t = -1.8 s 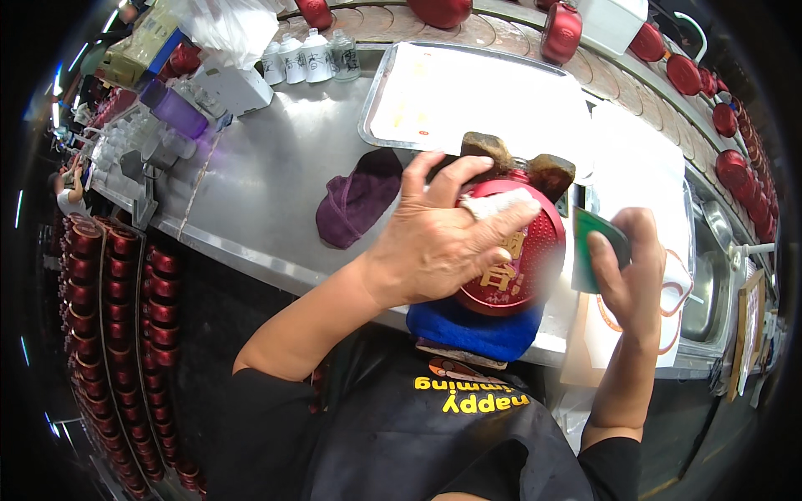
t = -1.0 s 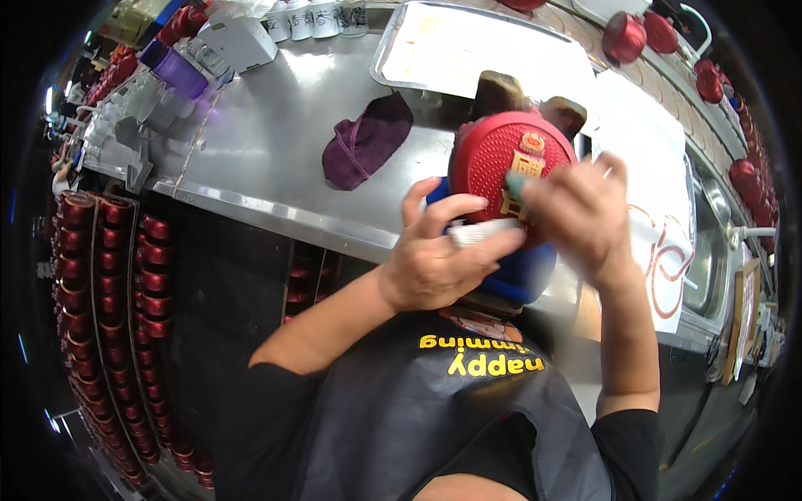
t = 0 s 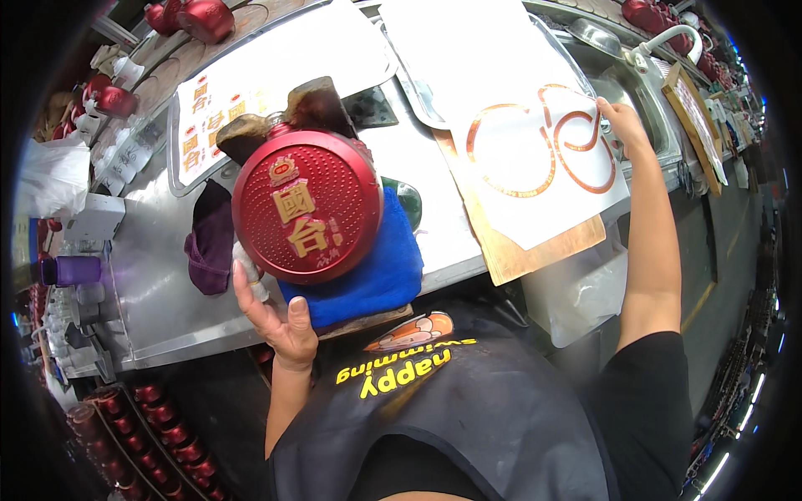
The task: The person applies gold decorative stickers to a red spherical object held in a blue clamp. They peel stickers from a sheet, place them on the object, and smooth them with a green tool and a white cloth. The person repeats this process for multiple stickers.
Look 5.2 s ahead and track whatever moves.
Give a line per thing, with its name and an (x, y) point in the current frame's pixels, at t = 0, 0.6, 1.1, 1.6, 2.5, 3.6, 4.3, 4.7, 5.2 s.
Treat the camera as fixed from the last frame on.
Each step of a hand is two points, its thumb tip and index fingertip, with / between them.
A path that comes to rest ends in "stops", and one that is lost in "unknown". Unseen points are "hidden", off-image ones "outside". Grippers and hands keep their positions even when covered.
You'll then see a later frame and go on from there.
curved gold ring sticker: (570, 115) (613, 95) (613, 98) (461, 76) (221, 162) (203, 167) stops
left hand: (298, 298)/(235, 261) (293, 301)/(231, 261) (250, 296)/(215, 248) (453, 102)/(448, 109) (281, 143)/(265, 159) (261, 168)/(251, 177) stops
right hand: (599, 105)/(600, 110) (624, 84)/(620, 91) (618, 77)/(620, 81) (539, 66)/(551, 65) (375, 141)/(389, 137) (330, 125)/(307, 112) (332, 165)/(305, 135) stops

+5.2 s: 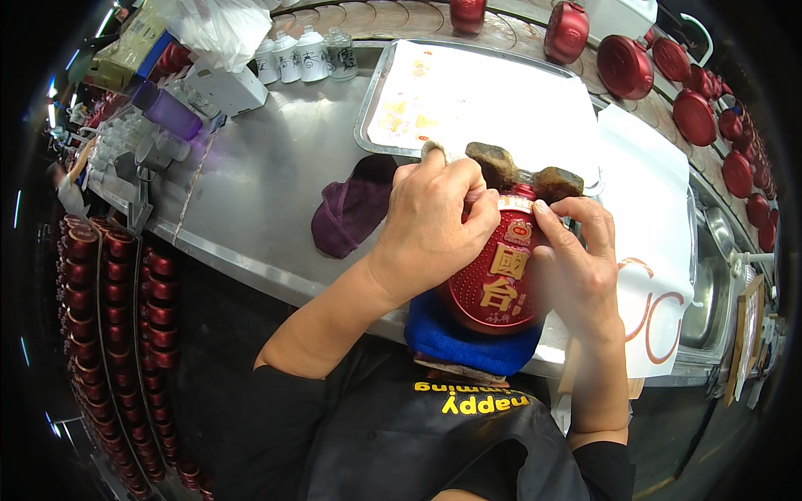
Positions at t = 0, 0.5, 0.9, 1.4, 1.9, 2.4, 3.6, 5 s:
curved gold ring sticker: (516, 203) (516, 202) (505, 201) (493, 203) (486, 206) (496, 203) (485, 207) (487, 206)
left hand: (488, 199)/(470, 203) (489, 197)/(469, 202) (484, 201)/(456, 210) (455, 233)/(437, 241) (448, 278)/(434, 287) (469, 217)/(457, 197) (451, 268)/(439, 264) (456, 276)/(430, 262)

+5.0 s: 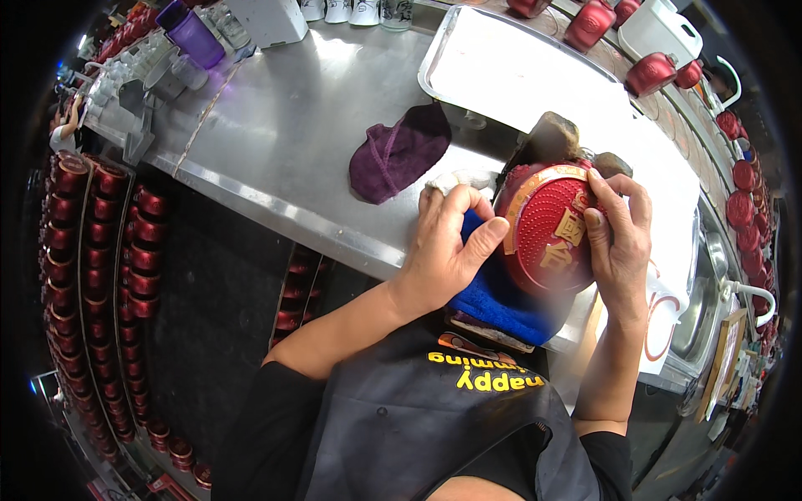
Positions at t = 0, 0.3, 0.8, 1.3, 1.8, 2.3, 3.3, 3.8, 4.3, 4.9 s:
green scraper card: hidden hidden hidden hidden hidden hidden hidden (645, 264) (519, 277) (553, 278)
curved gold ring sticker: (548, 174) (549, 174) (550, 174) (558, 172) (554, 171) (555, 171) (570, 171) (555, 171) stops
left hand: (512, 236)/(482, 220) (511, 228)/(487, 197) (516, 202)/(509, 154) (511, 251)/(525, 183) (510, 280)/(516, 207) (513, 293)/(519, 220) (539, 256)/(546, 160) (508, 248)/(494, 175) (506, 254)/(505, 184) (496, 263)/(507, 244)
right hand: (587, 207)/(590, 176) (588, 208)/(590, 175) (586, 211)/(590, 176) (585, 211)/(590, 177) (588, 207)/(591, 174) (588, 206)/(591, 173) (587, 208)/(590, 175) (643, 254)/(671, 223) (532, 301)/(528, 288) (550, 278)/(562, 256)

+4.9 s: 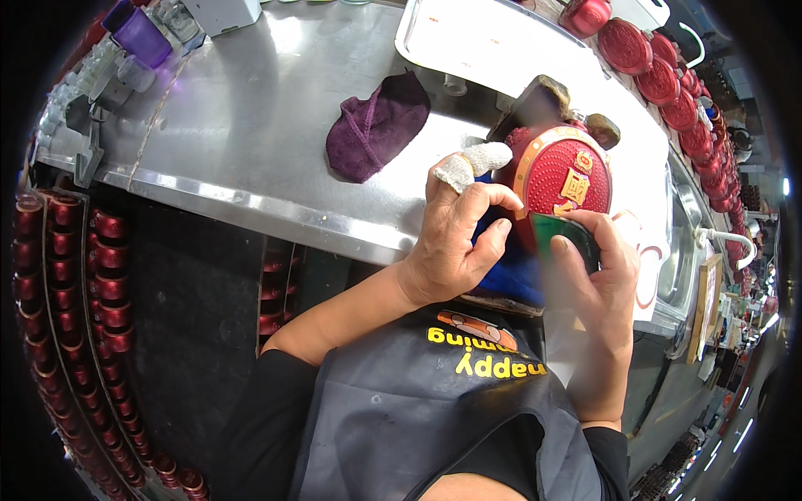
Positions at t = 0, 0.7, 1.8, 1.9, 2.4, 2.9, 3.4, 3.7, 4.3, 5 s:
green scraper card: (561, 239) (557, 240) (558, 244) (550, 242) (537, 238) (534, 233) (542, 234) (543, 235) (574, 232) (547, 208)
left hand: (500, 231)/(510, 210) (501, 232)/(510, 208) (509, 231)/(505, 205) (510, 229)/(504, 202) (511, 227)/(503, 201) stops
right hand: (558, 239)/(568, 217) (556, 242)/(563, 221) (555, 246)/(562, 224) (554, 249)/(557, 227) (554, 258)/(551, 240) (548, 253)/(549, 237) (551, 264)/(545, 238) (550, 269)/(543, 239) (567, 239)/(573, 213) (558, 213)/(548, 190)

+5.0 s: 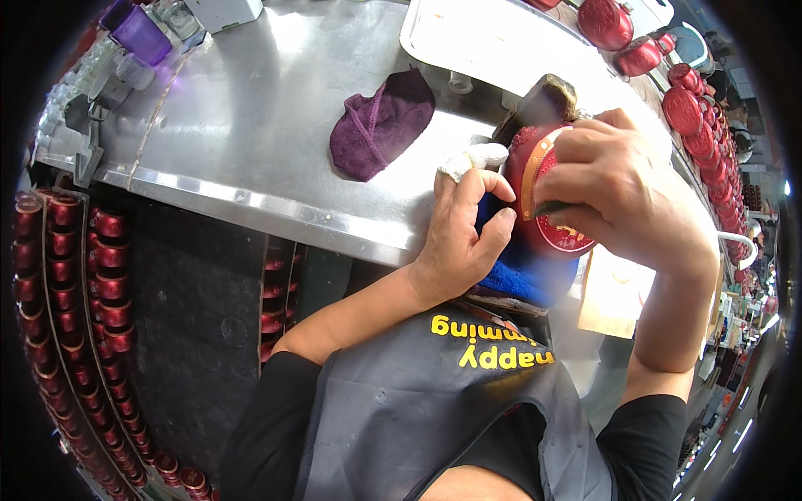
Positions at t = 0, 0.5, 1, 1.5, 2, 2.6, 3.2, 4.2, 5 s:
green scraper card: (554, 208) (594, 237) (594, 240) (561, 238) (589, 236) (593, 244) (605, 241) hidden hidden
curved gold ring sticker: (549, 140) (566, 130) (566, 130) (566, 130) (566, 130) (566, 130) (566, 130) (597, 161) (608, 176)
left hand: (507, 220)/(503, 198) (498, 247)/(529, 222) (491, 246)/(522, 219) (488, 244)/(518, 220) (503, 252)/(524, 213) (504, 231)/(499, 182) (510, 281)/(520, 230) (600, 188)/(595, 140) (602, 200)/(595, 145)
right hand: (564, 214)/(555, 190) (589, 232)/(594, 210) (591, 226)/(598, 210) (561, 237)/(571, 218) (582, 233)/(592, 215) (587, 230)/(597, 215) (608, 227)/(612, 210) (597, 203)/(594, 182) (609, 219)/(611, 219)

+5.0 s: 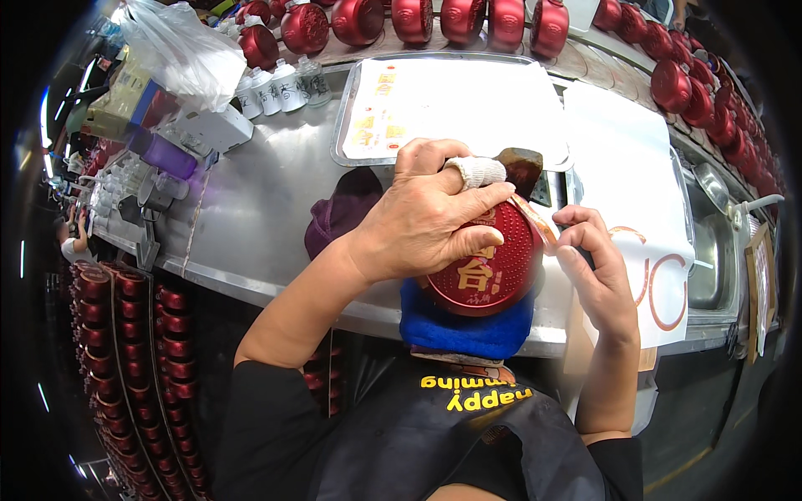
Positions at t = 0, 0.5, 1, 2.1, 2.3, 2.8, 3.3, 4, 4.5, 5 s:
curved gold ring sticker: (529, 213) (535, 214) (539, 227) (542, 243) (546, 262) (541, 244) (540, 270) (532, 269) (533, 274) (529, 287)
left hand: (505, 247)/(503, 187) (507, 250)/(511, 191) (511, 266)/(528, 203) (520, 274)/(542, 211) (525, 287)/(549, 239) (513, 264)/(548, 216) (520, 272)/(550, 226) (519, 274)/(537, 232) (521, 274)/(532, 242) (521, 293)/(553, 257)
right hand: (555, 255)/(560, 255) (566, 240)/(565, 257) (550, 267)/(558, 264) (540, 282)/(549, 274) (540, 286)/(549, 275) (538, 268)/(544, 254) (534, 304)/(535, 303) (519, 307)/(522, 301) (521, 311)/(519, 312) (518, 319)/(516, 316)

